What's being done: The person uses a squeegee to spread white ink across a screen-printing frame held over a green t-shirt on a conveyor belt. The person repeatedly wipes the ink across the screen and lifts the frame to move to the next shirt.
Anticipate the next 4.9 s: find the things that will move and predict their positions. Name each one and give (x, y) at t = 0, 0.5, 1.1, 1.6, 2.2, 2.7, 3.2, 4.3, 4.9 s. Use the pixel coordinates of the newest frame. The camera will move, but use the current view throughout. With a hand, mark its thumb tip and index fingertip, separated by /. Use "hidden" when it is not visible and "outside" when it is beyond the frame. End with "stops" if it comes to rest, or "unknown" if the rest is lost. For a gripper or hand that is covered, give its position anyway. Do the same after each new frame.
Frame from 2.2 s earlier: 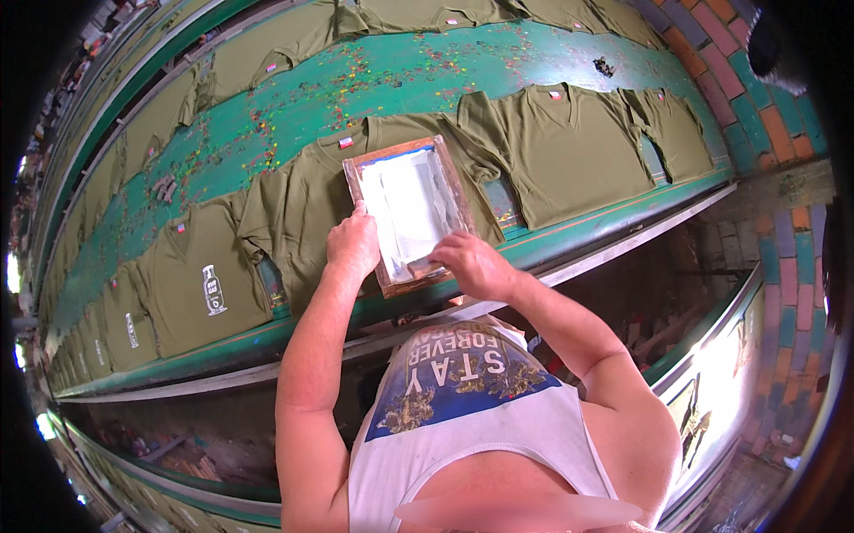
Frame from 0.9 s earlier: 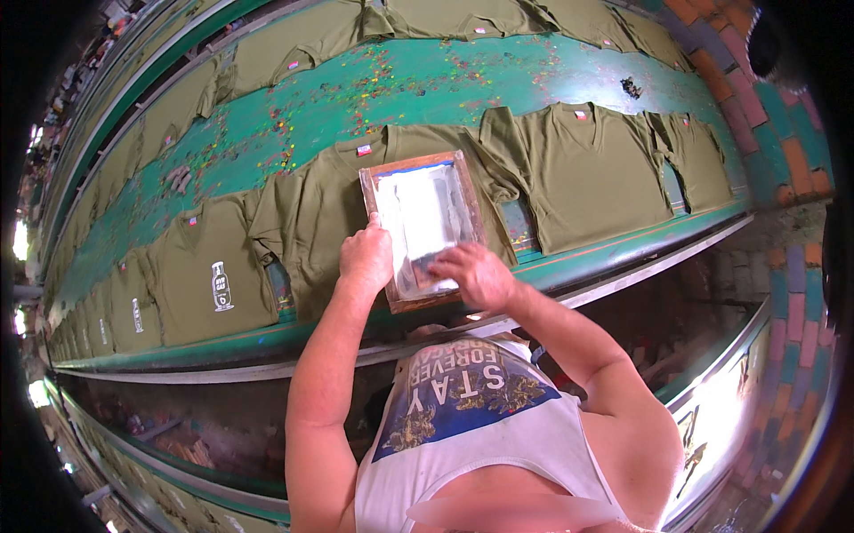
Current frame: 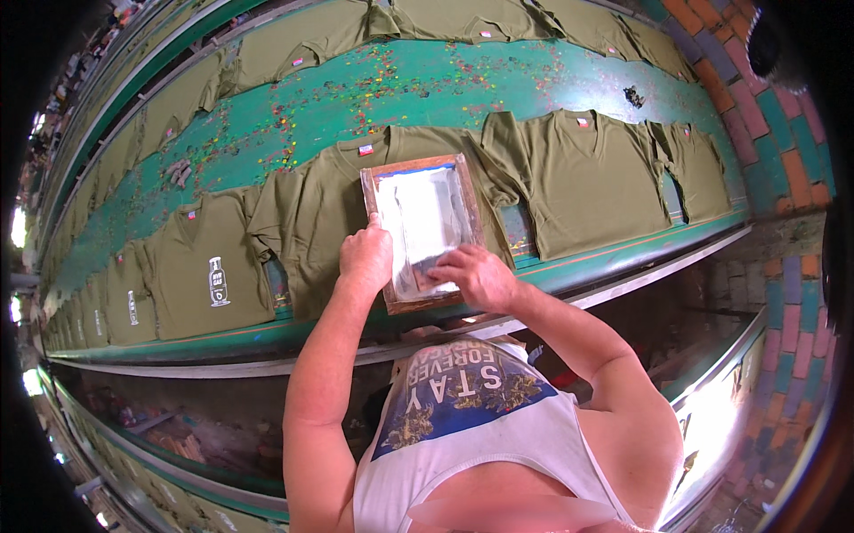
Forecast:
wooden screen-printing frame: (423, 232) (425, 233) (424, 228) (424, 230) (422, 233) (422, 229) (424, 225) (619, 217) (612, 198)
small wooden squeegee: (434, 272) (418, 181) (435, 285) (425, 211) (418, 210) (434, 289) (440, 297) (630, 273) (625, 250)
left hand: (377, 246)/(371, 220) (377, 245)/(371, 221) (378, 237)/(370, 212) (370, 248)/(369, 223) (375, 265)/(373, 235) (386, 257)/(371, 234) (388, 266)/(387, 251) (599, 247)/(601, 233) (590, 228)/(590, 222)
right hand: (457, 278)/(434, 268) (436, 185)/(420, 178) (458, 291)/(437, 281) (446, 210)/(428, 204) (441, 210)/(417, 204) (454, 301)/(433, 288) (485, 259)/(487, 230) (653, 247)/(648, 231) (647, 227)/(644, 210)

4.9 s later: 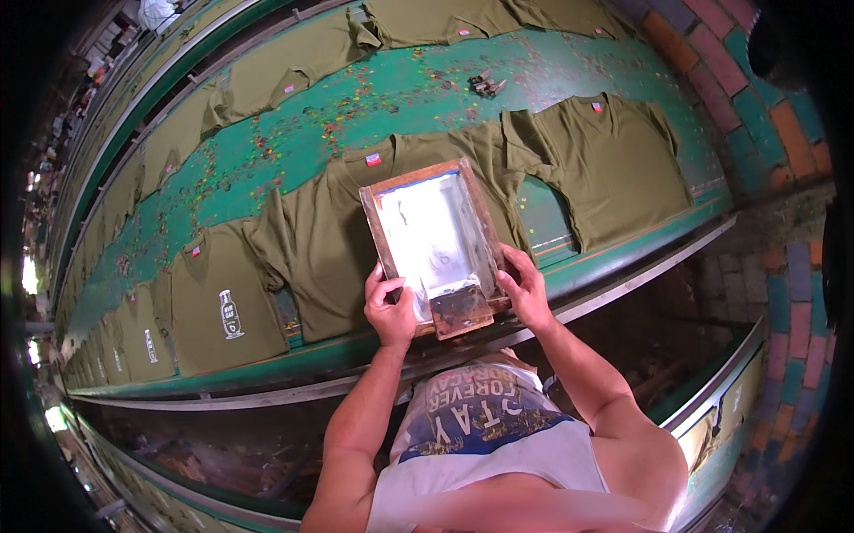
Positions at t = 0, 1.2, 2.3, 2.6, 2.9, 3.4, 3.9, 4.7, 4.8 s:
small wooden squeegee: (460, 310) (457, 307) (455, 291) (437, 240) (426, 206) (438, 255) (451, 289) (420, 197) (416, 190)
left hand: (407, 288)/(402, 282) (402, 280)/(390, 268) (399, 271)/(391, 240) (399, 277)/(388, 234) (396, 278)/(387, 237) (395, 279)/(384, 239) (393, 264)/(383, 232) (387, 257)/(386, 236) (388, 261)/(387, 242)
right hand: (497, 274)/(500, 247) (503, 267)/(501, 247) (480, 305)/(462, 288) (456, 248)/(439, 236) (450, 208)/(429, 197) (465, 258)/(441, 247) (478, 293)/(460, 281) (446, 198)/(426, 189) (441, 189)/(421, 179)

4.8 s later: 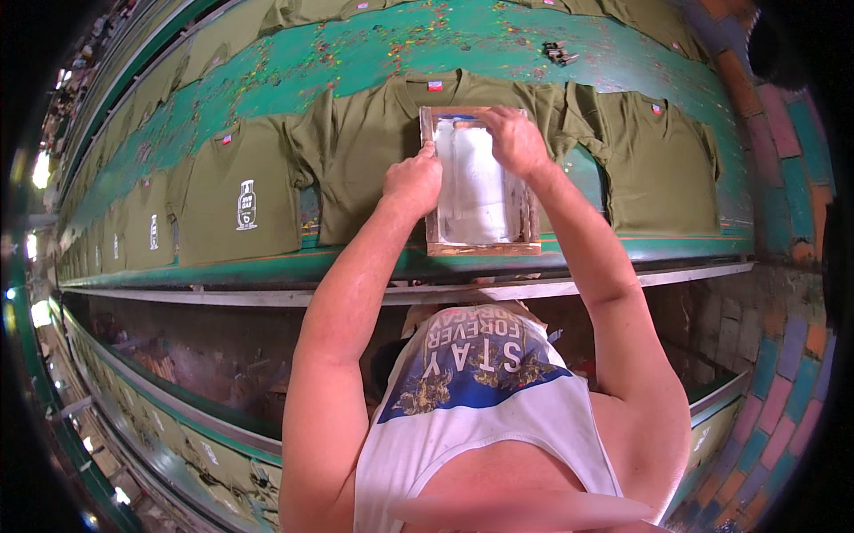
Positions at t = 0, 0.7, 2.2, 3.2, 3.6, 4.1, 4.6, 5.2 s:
small wooden squeegee: (471, 124) (475, 174) (483, 194) (483, 220) (475, 133) (478, 237) (478, 130) (478, 238)
left hand: (425, 184)/(427, 167) (425, 197)/(424, 155) (426, 179)/(424, 145) (426, 177)/(423, 144) (425, 192)/(425, 152) (422, 191)/(423, 154) (421, 204)/(414, 184) (433, 204)/(421, 179)
right hand: (496, 130)/(479, 115) (499, 180)/(479, 168) (505, 196)/(488, 183) (507, 223)/(487, 212) (495, 141)/(475, 129) (502, 245)/(481, 230) (501, 137)/(481, 123) (502, 252)/(480, 234)

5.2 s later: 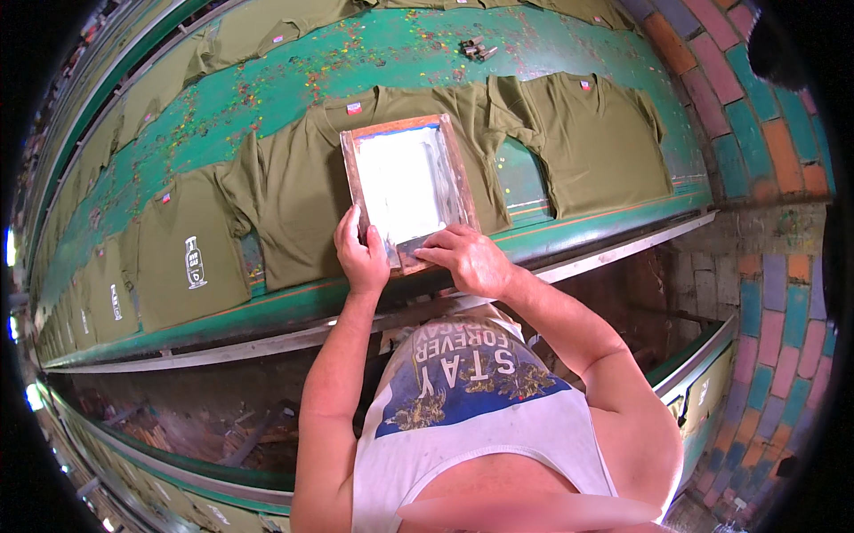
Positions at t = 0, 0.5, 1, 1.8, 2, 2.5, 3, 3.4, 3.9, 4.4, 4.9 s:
wooden screen-printing frame: (408, 192) (407, 192) (405, 183) (641, 175) (638, 172) (616, 155) (612, 156) (611, 157) (610, 156) (615, 153) (621, 156)
small wooden squeegee: (420, 255) (427, 261) (431, 271) (651, 228) (648, 224) (629, 208) (626, 208) (625, 208) (644, 199) (640, 182) (634, 191)
left hand: (371, 229)/(354, 206) (374, 235)/(371, 219) (374, 242)/(373, 230) (623, 197)/(629, 180) (623, 195)/(628, 181) (591, 183)/(592, 177) (590, 185)/(590, 181) (586, 185)/(587, 183) (587, 168)/(577, 148) (589, 163)/(585, 150) (594, 161)/(586, 145)
right hand: (447, 263)/(422, 250) (461, 243)/(460, 212) (475, 221)/(474, 199) (669, 204)/(663, 195) (669, 202)/(663, 193) (651, 188)/(648, 173) (648, 192)/(645, 174) (647, 192)/(645, 174) (653, 215)/(650, 199) (651, 189)/(643, 177) (645, 205)/(637, 190)

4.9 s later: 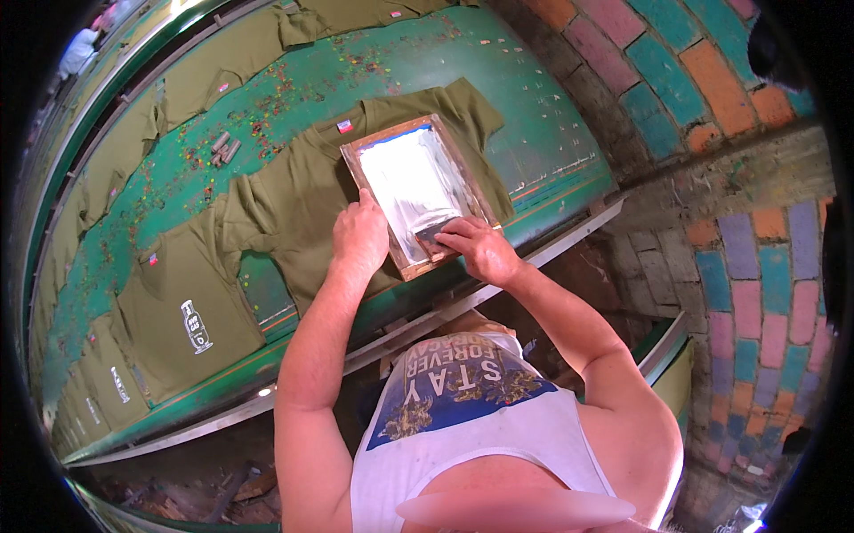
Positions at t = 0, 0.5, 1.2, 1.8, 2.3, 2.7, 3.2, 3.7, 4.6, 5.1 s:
small wooden squeegee: (438, 239) (403, 170) (425, 224) (446, 247) (412, 187) (397, 159) (444, 251) (393, 149) (432, 228) (422, 213)
left hand: (372, 220)/(365, 200) (365, 228)/(366, 214) (361, 232)/(363, 216) (369, 224)/(358, 190) (361, 216)/(354, 189) (367, 230)/(358, 202) (361, 219)/(354, 193) (360, 217)/(356, 197) (375, 245)/(360, 238) (375, 244)/(364, 239)
right hand: (462, 249)/(441, 236) (428, 172)/(404, 164) (449, 225)/(425, 221) (467, 248)/(448, 240) (434, 192)/(412, 182) (422, 158)/(397, 151) (465, 259)/(445, 251) (412, 146)/(393, 142) (458, 217)/(436, 215) (446, 206)/(421, 202)

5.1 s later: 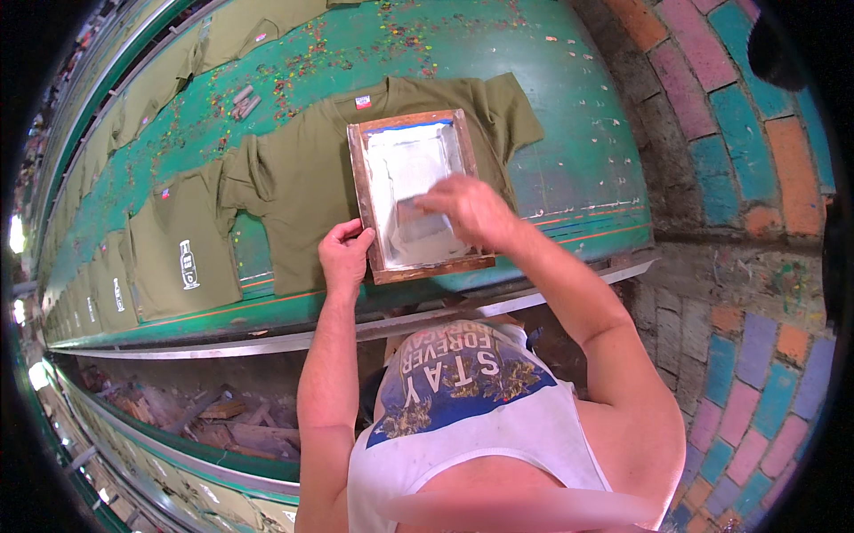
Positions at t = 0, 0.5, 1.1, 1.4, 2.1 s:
small wooden squeegee: (419, 216) (416, 172) (429, 254) (412, 139) (430, 259)
right hand: (448, 214)/(420, 204) (442, 170)/(427, 163) (455, 255)/(436, 242) (441, 141)/(422, 132) (457, 273)/(436, 261)

